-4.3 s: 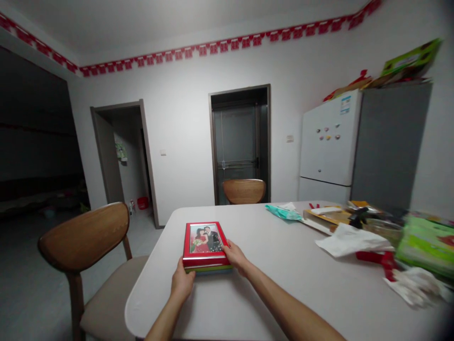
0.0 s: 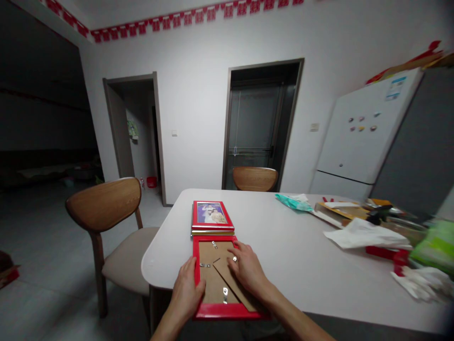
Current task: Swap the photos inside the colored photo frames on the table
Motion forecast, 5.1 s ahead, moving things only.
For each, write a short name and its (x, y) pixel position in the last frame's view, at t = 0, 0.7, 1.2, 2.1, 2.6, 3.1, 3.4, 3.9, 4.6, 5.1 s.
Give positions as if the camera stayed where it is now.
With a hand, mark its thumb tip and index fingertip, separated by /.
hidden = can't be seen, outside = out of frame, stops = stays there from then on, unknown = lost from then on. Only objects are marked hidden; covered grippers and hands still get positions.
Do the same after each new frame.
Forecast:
red photo frame (red-dress couple picture): (223, 274) (222, 273) (223, 274) (226, 275) (229, 275) (234, 276) (240, 270) (243, 270) (246, 274) (251, 274)
brown backing board with stand: (222, 272) (219, 272) (220, 273) (223, 271) (188, 258) (176, 269) stops
photo of couple in red dress and dark suit: hidden hidden hidden hidden (227, 273) (233, 273) (238, 267) (217, 253) (214, 272) (207, 253)
right hand: (229, 259)/(225, 252) (216, 247)/(216, 247) (222, 268)/(214, 255) (230, 275)/(221, 259) (230, 255)/(228, 243) (254, 262)/(249, 250) (257, 253)/(256, 239) (257, 253)/(255, 237) (263, 260)/(260, 252) (260, 258)/(254, 250)

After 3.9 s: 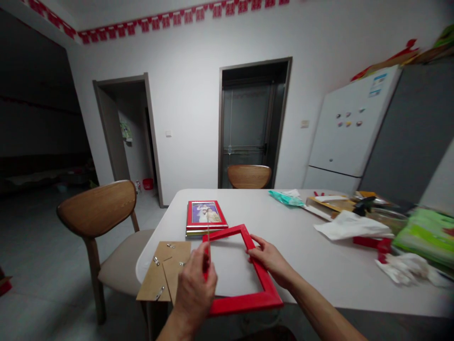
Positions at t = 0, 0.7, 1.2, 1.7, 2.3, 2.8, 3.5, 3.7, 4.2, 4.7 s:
red photo frame (red-dress couple picture): (236, 267) (239, 272) (242, 271) (237, 277) (237, 277) (235, 270) (233, 270) (233, 271) (229, 273) (229, 271)
photo of couple in red dress and dark suit: (209, 252) (208, 271) (201, 252) (224, 250) (245, 267) (236, 264) (233, 268) (233, 268) (228, 271) (229, 270)
left hand: (211, 265)/(210, 246) (195, 297)/(197, 273) (193, 275)/(203, 256) (214, 261)/(215, 254) (227, 303)/(220, 271) (228, 319)/(224, 278) (227, 322)/(226, 298) (226, 320)/(225, 290) (191, 323)/(196, 281) (155, 293)/(159, 274)
right hand: (250, 250)/(248, 235) (256, 257)/(253, 249) (252, 255)/(247, 247) (239, 246)/(237, 242) (253, 249)/(249, 239) (244, 245)/(240, 235) (240, 249)/(240, 240) (242, 255)/(242, 251) (232, 259)/(230, 252) (174, 297)/(174, 272)

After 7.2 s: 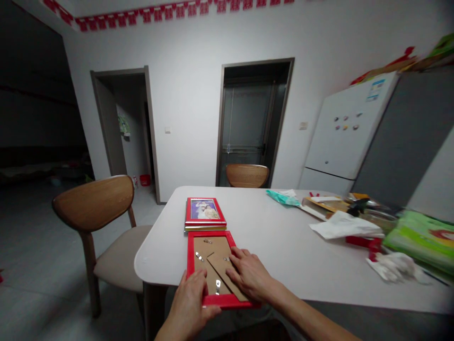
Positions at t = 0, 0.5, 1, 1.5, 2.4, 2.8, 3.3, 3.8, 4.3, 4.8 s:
red photo frame (red-dress couple picture): (217, 267) (216, 266) (217, 270) (217, 268) (216, 268) (216, 269) (217, 272) (223, 238) (268, 251) (267, 248)
brown backing board with stand: (216, 265) (216, 264) (216, 268) (216, 266) (216, 266) (214, 268) (216, 271) (219, 238) hidden hidden
left hand: (219, 311)/(212, 284) (216, 314)/(210, 290) (216, 315)/(211, 281) (216, 315)/(211, 281) (215, 315)/(211, 277) (214, 318)/(208, 278) (218, 329)/(215, 289) (228, 268)/(224, 254) (255, 272)/(244, 249) (260, 276)/(253, 258)
right hand: (228, 267)/(229, 263) (232, 259)/(229, 265) (232, 258)/(230, 265) (234, 260)/(229, 267) (199, 262)/(199, 266) (208, 240)/(209, 243) (215, 234)/(214, 238) (233, 250)/(227, 245) (279, 240)/(274, 234) (281, 242)/(276, 238)

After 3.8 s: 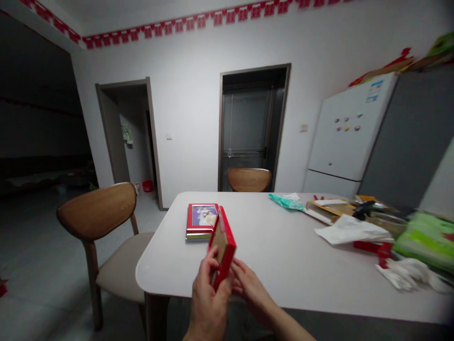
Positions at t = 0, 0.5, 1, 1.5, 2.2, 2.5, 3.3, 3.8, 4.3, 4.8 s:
red photo frame (red-dress couple picture): (223, 246) (276, 259) (275, 256) (268, 256) stops
red photo frame (purple wedding picture): (204, 218) (204, 218) (204, 218) (207, 217) (209, 229) (206, 241) (216, 276) stops
brown backing board with stand: hidden hidden hidden hidden hidden (203, 250) (216, 273) stops
photo of couple in red dress and dark suit: hidden (277, 256) (275, 254) (267, 253) stops
purple wedding photo with cream backing sheet: (204, 216) (204, 216) (204, 216) (207, 215) (207, 227) hidden hidden hidden hidden hidden
left hand: (228, 278)/(224, 263) (258, 282)/(246, 258) (263, 287)/(256, 267) (202, 243)/(196, 228) (204, 245)/(199, 234) (199, 242)/(191, 229) (190, 281)/(187, 259) (194, 285)/(189, 262) stops
right hand: (234, 258)/(229, 253) (283, 248)/(278, 241) (286, 250)/(280, 245) (227, 232)/(225, 224) (225, 225)/(221, 225) (217, 263)/(212, 241) (196, 322)/(187, 300) (231, 276)/(229, 280) (228, 261)/(227, 265) (198, 262)/(199, 265)

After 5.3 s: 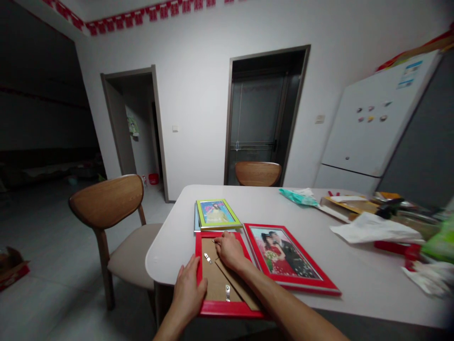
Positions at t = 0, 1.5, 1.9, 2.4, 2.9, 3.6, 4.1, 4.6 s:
red photo frame (purple wedding picture): (226, 271) (238, 285) (231, 271) (237, 275) (252, 268) (246, 266) (243, 269) (239, 272)
brown backing board with stand: (223, 270) (213, 256) (178, 266) (187, 268) (194, 271) (182, 267) stops
purple wedding photo with cream backing sheet: hidden hidden (230, 269) (235, 271) (249, 262) (217, 249) (206, 266) (207, 266)
left hand: (203, 279)/(200, 257) (195, 253)/(196, 251) (162, 259)/(161, 262) (177, 277)/(177, 261) (183, 278)/(190, 270) (216, 252)/(211, 232) (183, 275)/(180, 255) (189, 276)/(185, 257)
right hand: (217, 243)/(216, 242) (222, 262)/(217, 249) (247, 263)/(242, 253) (255, 259)/(249, 249) (265, 242)/(260, 227) (254, 237)/(255, 219) (259, 259)/(252, 248) (256, 261)/(253, 259)

